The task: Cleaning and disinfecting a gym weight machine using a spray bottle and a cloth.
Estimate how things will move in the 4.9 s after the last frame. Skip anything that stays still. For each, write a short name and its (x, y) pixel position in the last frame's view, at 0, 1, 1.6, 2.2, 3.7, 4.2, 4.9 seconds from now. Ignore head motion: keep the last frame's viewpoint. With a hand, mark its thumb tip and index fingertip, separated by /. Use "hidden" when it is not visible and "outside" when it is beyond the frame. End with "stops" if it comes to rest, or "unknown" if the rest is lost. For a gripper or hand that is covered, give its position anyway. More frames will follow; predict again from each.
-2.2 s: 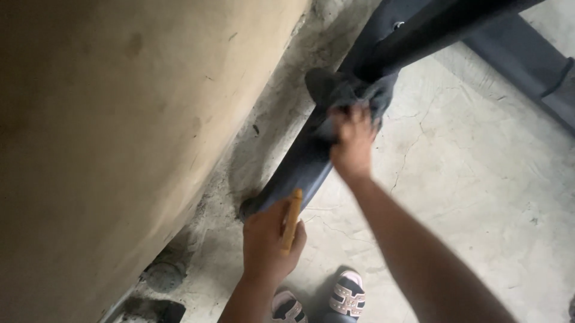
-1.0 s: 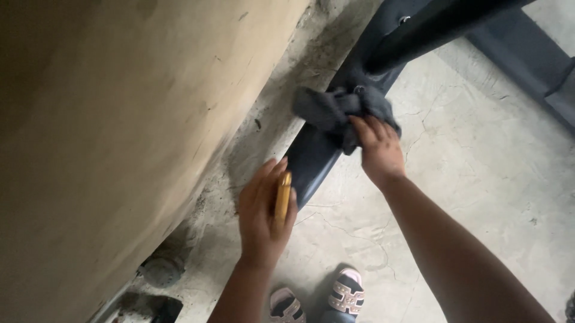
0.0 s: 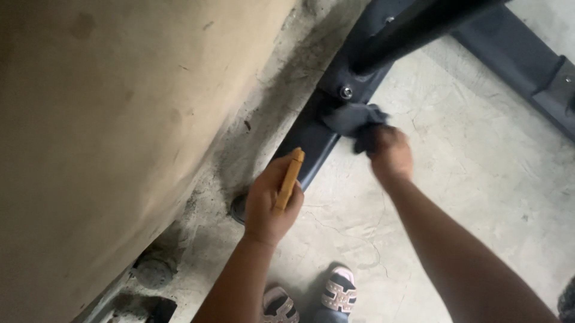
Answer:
gold spray bottle: (288, 183) (275, 207) (295, 233) (249, 260) outside outside outside
dark gray cloth: (359, 123) (302, 180) (318, 148) (280, 198) (307, 247) (341, 301) outside
left hand: (296, 183)/(294, 157) (286, 194)/(277, 164) (305, 213)/(290, 184) (264, 248)/(247, 224) outside/(207, 305) outside outside
right hand: (375, 146)/(374, 134) (300, 199)/(300, 177) (312, 178)/(293, 150) (263, 246)/(250, 226) (323, 240)/(309, 235) (383, 310)/(351, 275) outside

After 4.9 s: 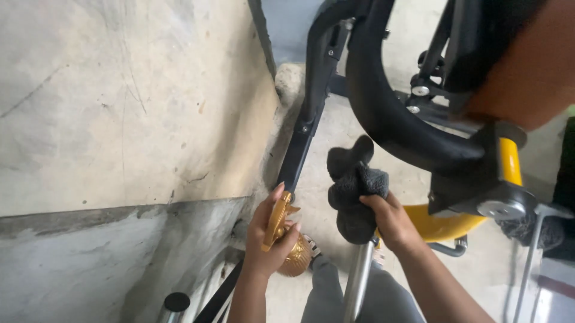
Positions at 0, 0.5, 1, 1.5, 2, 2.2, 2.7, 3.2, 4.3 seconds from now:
gold spray bottle: (285, 239) (343, 266) (443, 274) (516, 246) (539, 224) (549, 208) (546, 195) (452, 140) (414, 126)
dark gray cloth: (357, 191) (408, 219) (505, 209) outside outside outside outside (472, 125) (416, 83)
left hand: (296, 228)/(281, 191) (357, 251)/(337, 200) (455, 257)/(438, 198) (534, 232)/(525, 181) (552, 209)/(539, 169) (559, 195)/(541, 162) (545, 180)/(529, 153) (454, 133)/(446, 118) (419, 121)/(409, 107)
right hand: (367, 198)/(362, 190) (434, 214)/(415, 205) (549, 210)/(510, 198) outside outside outside outside/(563, 164) (468, 140)/(477, 126) (407, 90)/(411, 73)

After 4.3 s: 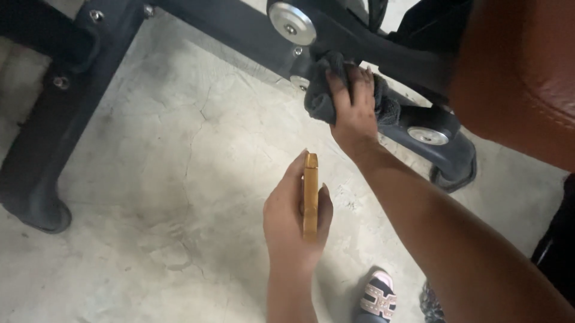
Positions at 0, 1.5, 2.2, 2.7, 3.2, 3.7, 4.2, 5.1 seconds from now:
gold spray bottle: (310, 199) (328, 190) (314, 206) (307, 214) (320, 216) (330, 216) (376, 211) (395, 208)
dark gray cloth: (346, 92) (394, 111) (359, 74) (373, 80) (355, 56) (381, 112) (448, 160) (469, 165)
left hand: (323, 188)/(305, 152) (349, 183)/(329, 143) (336, 199)/(315, 158) (331, 206)/(313, 164) (343, 202)/(322, 159) (353, 209)/(336, 167) (400, 206)/(388, 163) (414, 215)/(399, 200)
right hand: (331, 104)/(335, 69) (384, 140)/(375, 120) (371, 113)/(353, 86) (382, 121)/(365, 98) (357, 93)/(378, 46) (397, 152)/(384, 129) (466, 177)/(466, 147) (475, 163)/(488, 155)

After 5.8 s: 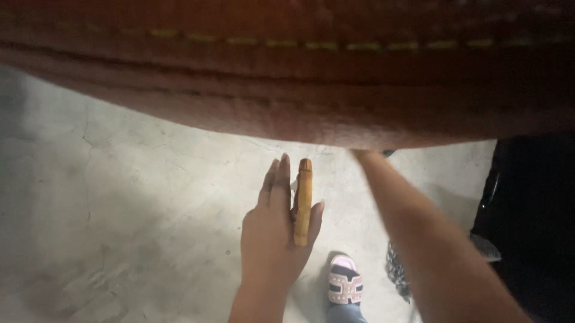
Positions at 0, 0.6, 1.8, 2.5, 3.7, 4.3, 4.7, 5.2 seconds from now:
gold spray bottle: (302, 204) (281, 226) (237, 211) (200, 239) hidden hidden hidden hidden
dark gray cloth: hidden hidden (272, 113) (182, 104) outside outside outside outside
left hand: (321, 202)/(282, 154) (298, 205)/(275, 188) (257, 203)/(199, 179) (211, 217)/(136, 218) unknown
right hand: (297, 123)/(296, 95) (302, 136)/(299, 111) (285, 119)/(274, 100) (202, 125)/(176, 111) outside (549, 171)/outside outside outside

